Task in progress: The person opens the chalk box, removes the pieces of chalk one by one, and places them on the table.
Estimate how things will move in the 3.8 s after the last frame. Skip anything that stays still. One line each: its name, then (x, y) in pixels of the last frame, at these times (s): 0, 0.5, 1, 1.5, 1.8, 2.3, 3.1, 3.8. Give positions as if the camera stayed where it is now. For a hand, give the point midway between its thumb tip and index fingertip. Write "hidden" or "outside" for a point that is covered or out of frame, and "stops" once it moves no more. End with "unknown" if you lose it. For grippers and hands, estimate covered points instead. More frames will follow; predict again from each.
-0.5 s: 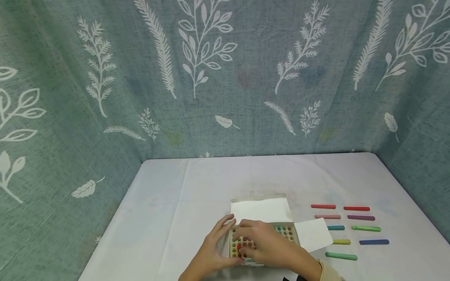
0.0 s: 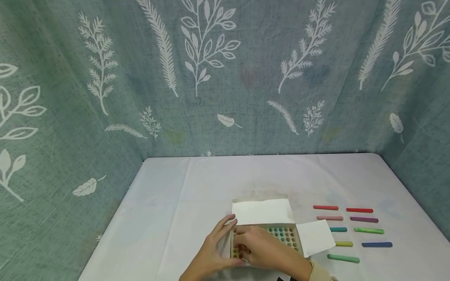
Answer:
red chalk stick: (240, 250) (240, 250) (243, 245) (253, 234) (264, 230) (283, 229) (326, 226) (354, 234)
right hand: (231, 252) (229, 250) (230, 244) (246, 231) (259, 226) (282, 224) (330, 220) (357, 226)

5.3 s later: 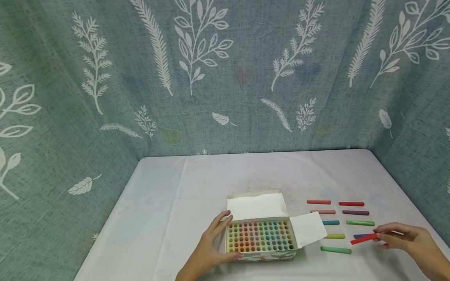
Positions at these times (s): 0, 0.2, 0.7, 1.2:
red chalk stick: (364, 239) (366, 241) (370, 247) (373, 247)
right hand: (366, 231) (367, 234) (371, 241) (373, 243)

